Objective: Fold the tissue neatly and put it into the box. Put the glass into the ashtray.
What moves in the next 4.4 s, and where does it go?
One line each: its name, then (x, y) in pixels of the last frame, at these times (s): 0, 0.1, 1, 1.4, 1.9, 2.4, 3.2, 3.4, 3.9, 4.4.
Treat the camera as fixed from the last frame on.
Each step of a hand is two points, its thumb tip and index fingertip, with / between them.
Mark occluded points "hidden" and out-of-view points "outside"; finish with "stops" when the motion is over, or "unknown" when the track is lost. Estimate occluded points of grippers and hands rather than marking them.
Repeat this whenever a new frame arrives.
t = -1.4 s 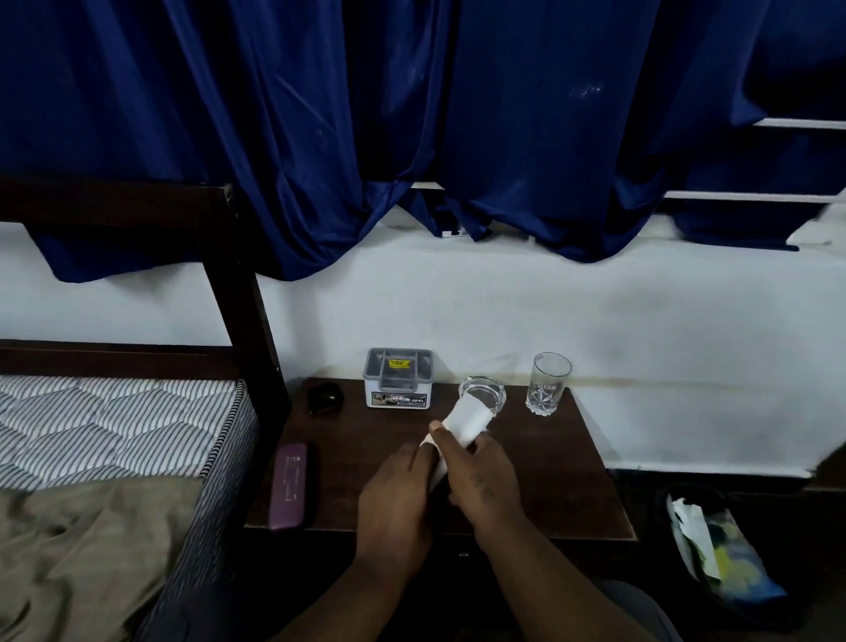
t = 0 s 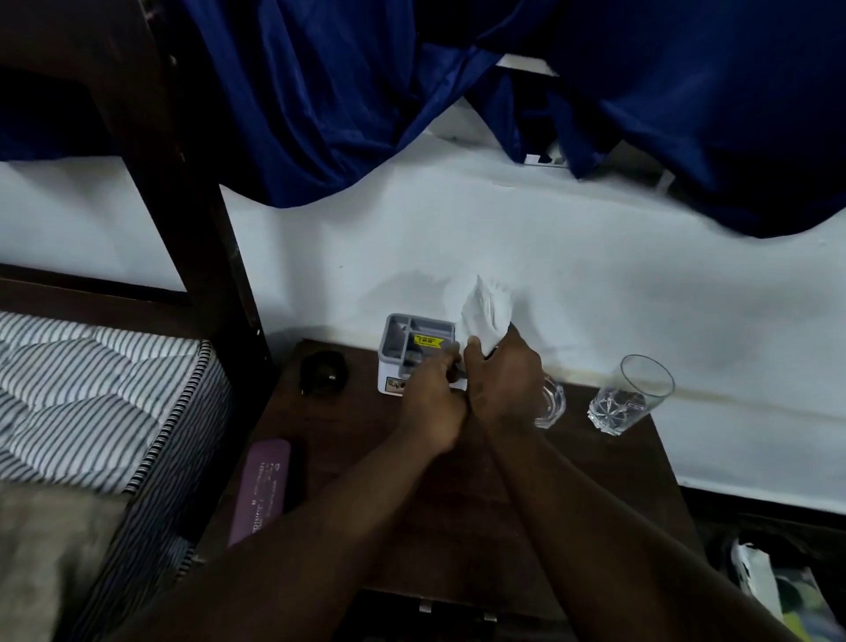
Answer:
clear drinking glass: (629, 396) (629, 396) (629, 396) (629, 396) (629, 396) (631, 396) (643, 363) (613, 353) (557, 363) (548, 377)
left hand: (467, 383)/(473, 364) (461, 387)/(471, 354) (453, 394)/(454, 361) (472, 407)/(484, 359) (634, 427)/(625, 380) (618, 407)/(612, 364) (630, 385)/(642, 347) (596, 370)/(614, 339) (542, 380)/(559, 348) (531, 389)/(547, 356)
right hand: (477, 335)/(493, 329) (476, 340)/(491, 331) (436, 354)/(475, 352) (481, 383)/(529, 350) (644, 410)/(675, 383) (626, 412)/(660, 374) (637, 381)/(662, 350) (607, 369)/(631, 338) (549, 380)/(573, 349) (545, 393)/(566, 360)

